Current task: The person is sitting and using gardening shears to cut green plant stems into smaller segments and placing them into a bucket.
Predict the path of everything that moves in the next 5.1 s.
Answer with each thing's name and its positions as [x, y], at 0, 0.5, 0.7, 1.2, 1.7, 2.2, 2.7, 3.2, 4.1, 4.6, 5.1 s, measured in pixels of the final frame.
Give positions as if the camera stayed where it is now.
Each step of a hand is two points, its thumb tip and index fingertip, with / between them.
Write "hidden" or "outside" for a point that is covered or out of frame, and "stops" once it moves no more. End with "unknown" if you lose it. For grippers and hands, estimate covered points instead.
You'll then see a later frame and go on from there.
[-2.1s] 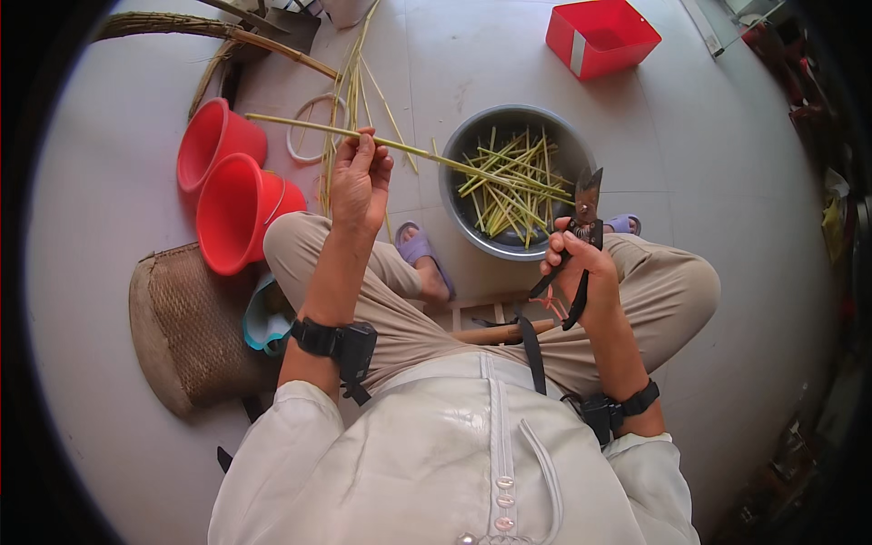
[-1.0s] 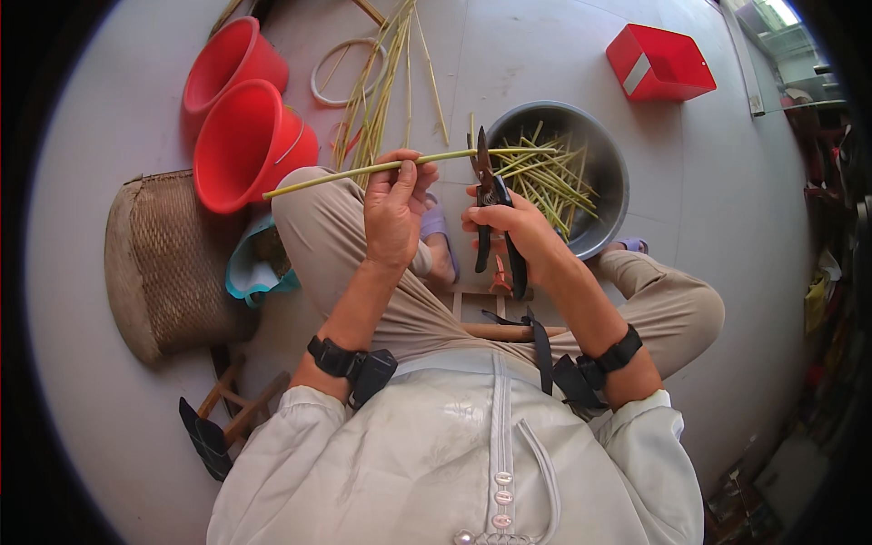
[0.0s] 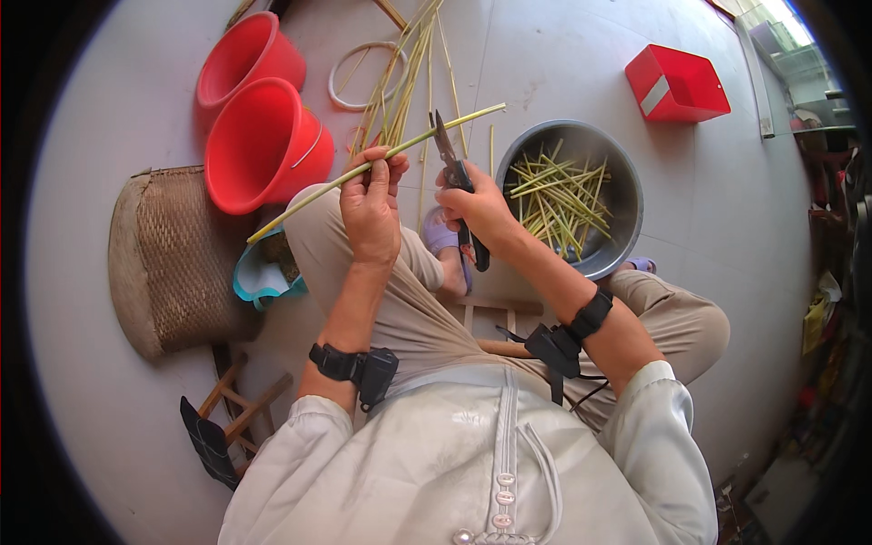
black gardening shears: [456, 176] [434, 172] [465, 180] [679, 243] [674, 253] [667, 260] [653, 254] [680, 245] [676, 258] [668, 259] [658, 262]
short green stem: [379, 159] [332, 160] [332, 148] [554, 186] hidden hidden hidden hidden hidden hidden hidden
left hand: [379, 162]/[384, 151] [353, 148]/[358, 140] [352, 139]/[359, 138] [548, 210]/[538, 201] [339, 151]/[331, 135] [379, 251]/[368, 235] [411, 247]/[406, 239] [374, 294]/[361, 277] [370, 267]/[372, 264] [361, 276]/[362, 273] [361, 261]/[357, 262]
right hand: [439, 193]/[442, 185] [413, 182]/[426, 180] [442, 181]/[451, 185] [671, 230]/[667, 231] [676, 244]/[664, 239] [669, 244]/[657, 245] [649, 244]/[645, 248] [676, 235]/[669, 234] [677, 245]/[665, 242] [668, 247]/[659, 243] [658, 247]/[650, 245]

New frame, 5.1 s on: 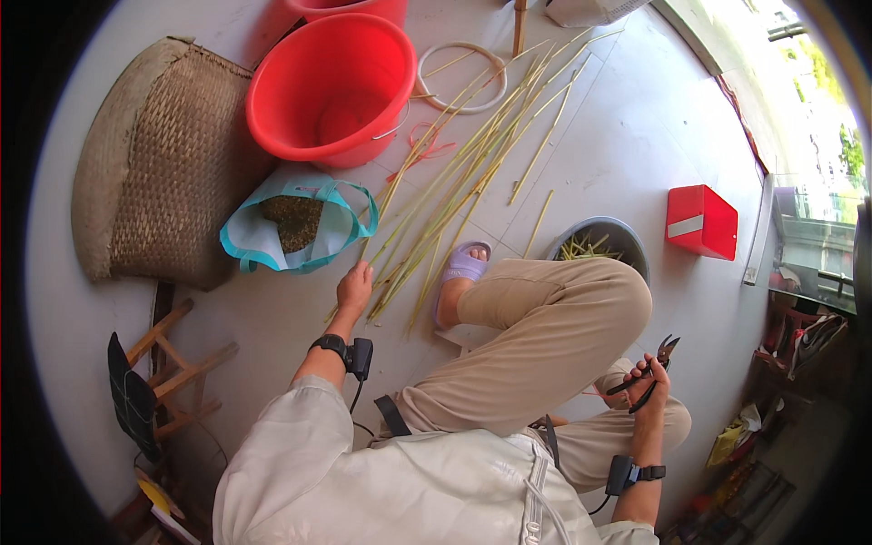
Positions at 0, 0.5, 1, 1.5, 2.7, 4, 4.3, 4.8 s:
black gardening shears: [651, 369] [644, 368] [643, 376] [637, 372] [635, 367] stops
bunch of long green stems: [463, 170] [463, 170] [460, 186] [458, 193] [443, 183] [446, 173] [443, 185] [442, 197]
left hand: [372, 268]/[366, 267] [376, 277]/[374, 284] [396, 278]/[382, 259] [386, 261]/[386, 261] [392, 262]/[393, 262] [392, 255]/[396, 254] [394, 250]/[402, 251] [393, 258]/[400, 257]
right hand: [656, 359]/[649, 354] [647, 357]/[639, 353] [646, 368]/[639, 364] [640, 363]/[633, 358] [634, 357]/[627, 354] stops

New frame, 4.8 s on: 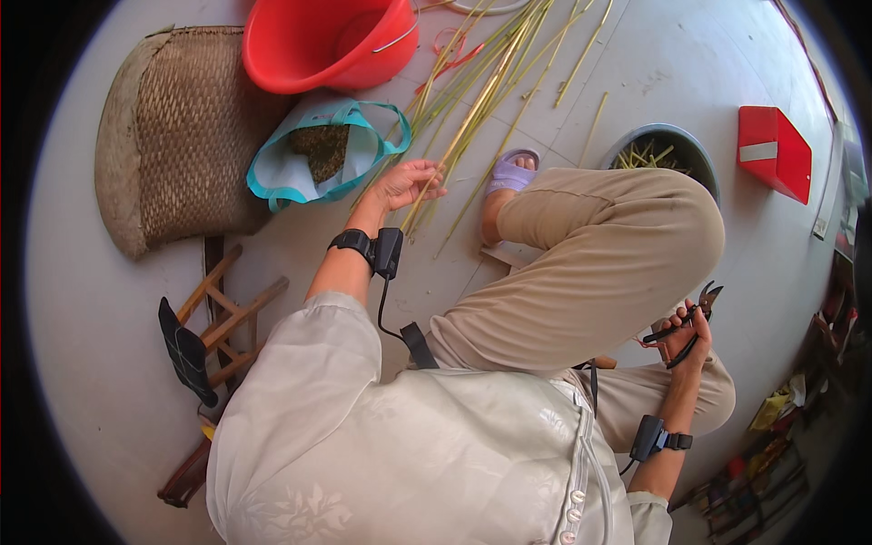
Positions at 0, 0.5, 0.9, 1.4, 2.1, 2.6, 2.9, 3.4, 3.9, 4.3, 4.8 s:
bunch of long green stems: [480, 98] [482, 94] [482, 93] [487, 73] [511, 40] [511, 41] [522, 53] [509, 56] [515, 46] [539, 45] [505, 54]
left hand: [432, 169]/[440, 166] [437, 175]/[445, 174] [446, 181]/[431, 163] [430, 165]/[424, 163] [452, 167]/[436, 149] [449, 155]/[439, 147] [472, 193]/[461, 178] [450, 152]/[442, 142] [437, 151]/[425, 129] [457, 160]/[450, 156] [456, 139]/[462, 138]

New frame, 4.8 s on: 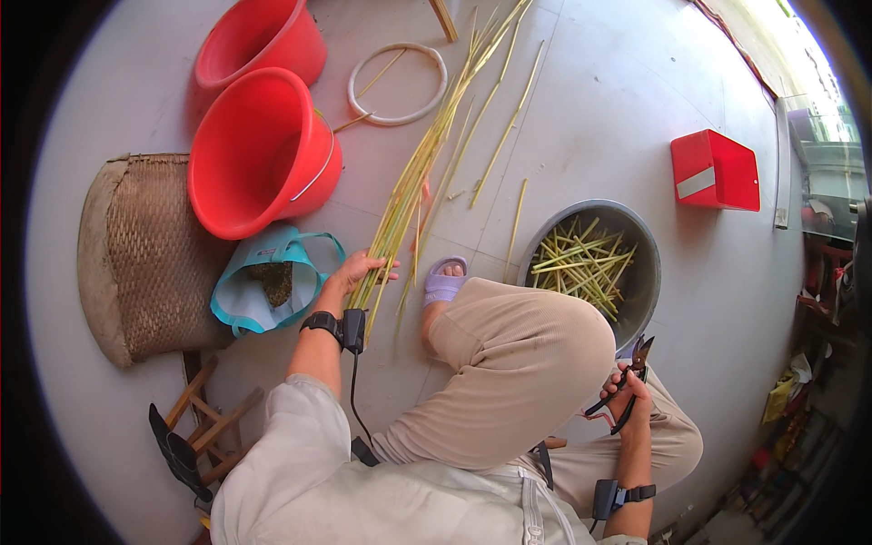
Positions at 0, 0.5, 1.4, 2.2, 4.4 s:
black gardening shears: [632, 375] [634, 371] [633, 370] [631, 375] [732, 306]
long green stem: hidden hidden hidden [405, 174] [598, 315]
bunch of long green stems: [420, 163] [402, 155] [410, 159] [429, 142] [501, 159]
left hand: [385, 258]/[392, 255] [367, 241]/[372, 240] [379, 245]/[375, 245] [372, 265]/[366, 264] [270, 389]/[262, 399]
right hand: [631, 374]/[623, 365] [632, 371]/[622, 362] [629, 369]/[619, 359] [629, 373]/[622, 365] [742, 300]/[733, 292]

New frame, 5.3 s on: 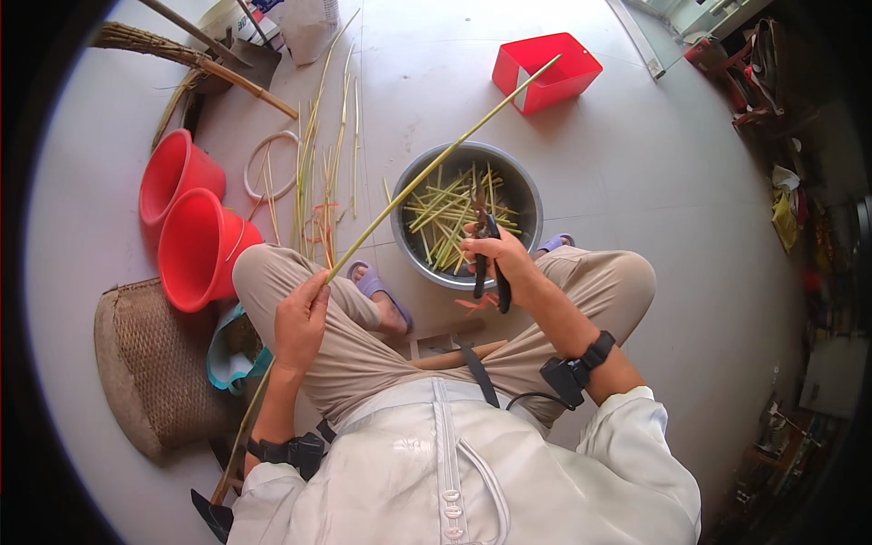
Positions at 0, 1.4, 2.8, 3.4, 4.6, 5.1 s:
black gardening shears: [486, 236] [483, 246] [484, 242] [560, 208] [453, 273] [455, 282]
long green stem: [354, 249] [358, 299] [343, 328] [362, 319] [333, 315] [331, 312]
left hand: [329, 290]/[330, 273] [325, 329]/[334, 324] [340, 333]/[344, 326] [340, 334]/[344, 332] [391, 276]/[386, 278] [399, 274]/[393, 279]
right hand: [470, 239]/[464, 228] [479, 266]/[468, 246] [468, 245]/[467, 247] [543, 198]/[540, 197] [447, 294]/[436, 277] [446, 296]/[449, 292]

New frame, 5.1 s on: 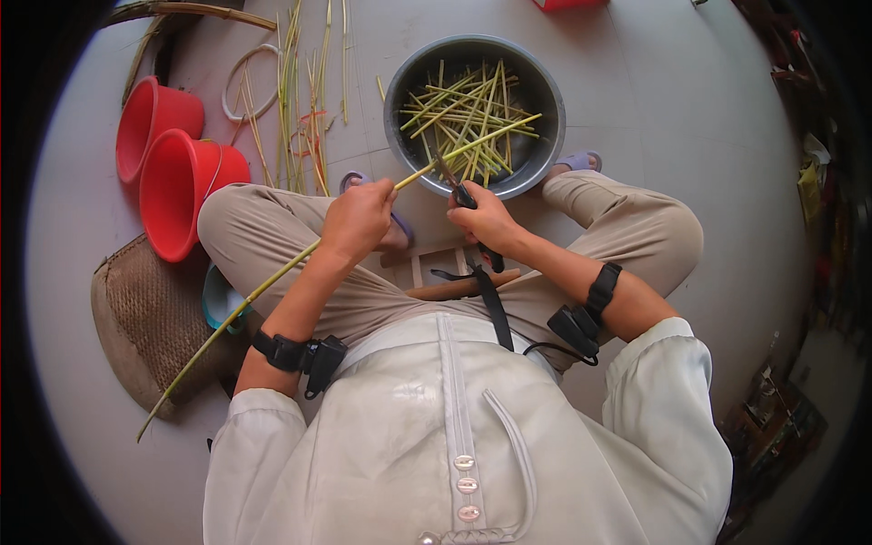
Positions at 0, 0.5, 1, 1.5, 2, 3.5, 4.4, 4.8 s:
black gardening shears: [463, 199] [486, 163] [585, 117] [535, 163] [470, 211] [459, 201] stops
long green stem: [313, 247] [288, 252] [321, 203] [300, 218] [304, 221] [324, 228] [304, 236] [294, 236]
left hand: [393, 194]/[386, 198] [402, 193]/[397, 193] [309, 219]/[308, 211] [337, 194]/[315, 213] [350, 185]/[331, 205] [406, 183]/[387, 189] [405, 177]/[384, 187] [390, 170]/[378, 180]
right hand: [452, 216]/[455, 210] [463, 166]/[467, 164] [555, 111]/[563, 106] [524, 139]/[526, 149] [454, 214]/[460, 225] [453, 223]/[440, 203] [442, 209]/[449, 209] [444, 207]/[450, 205]

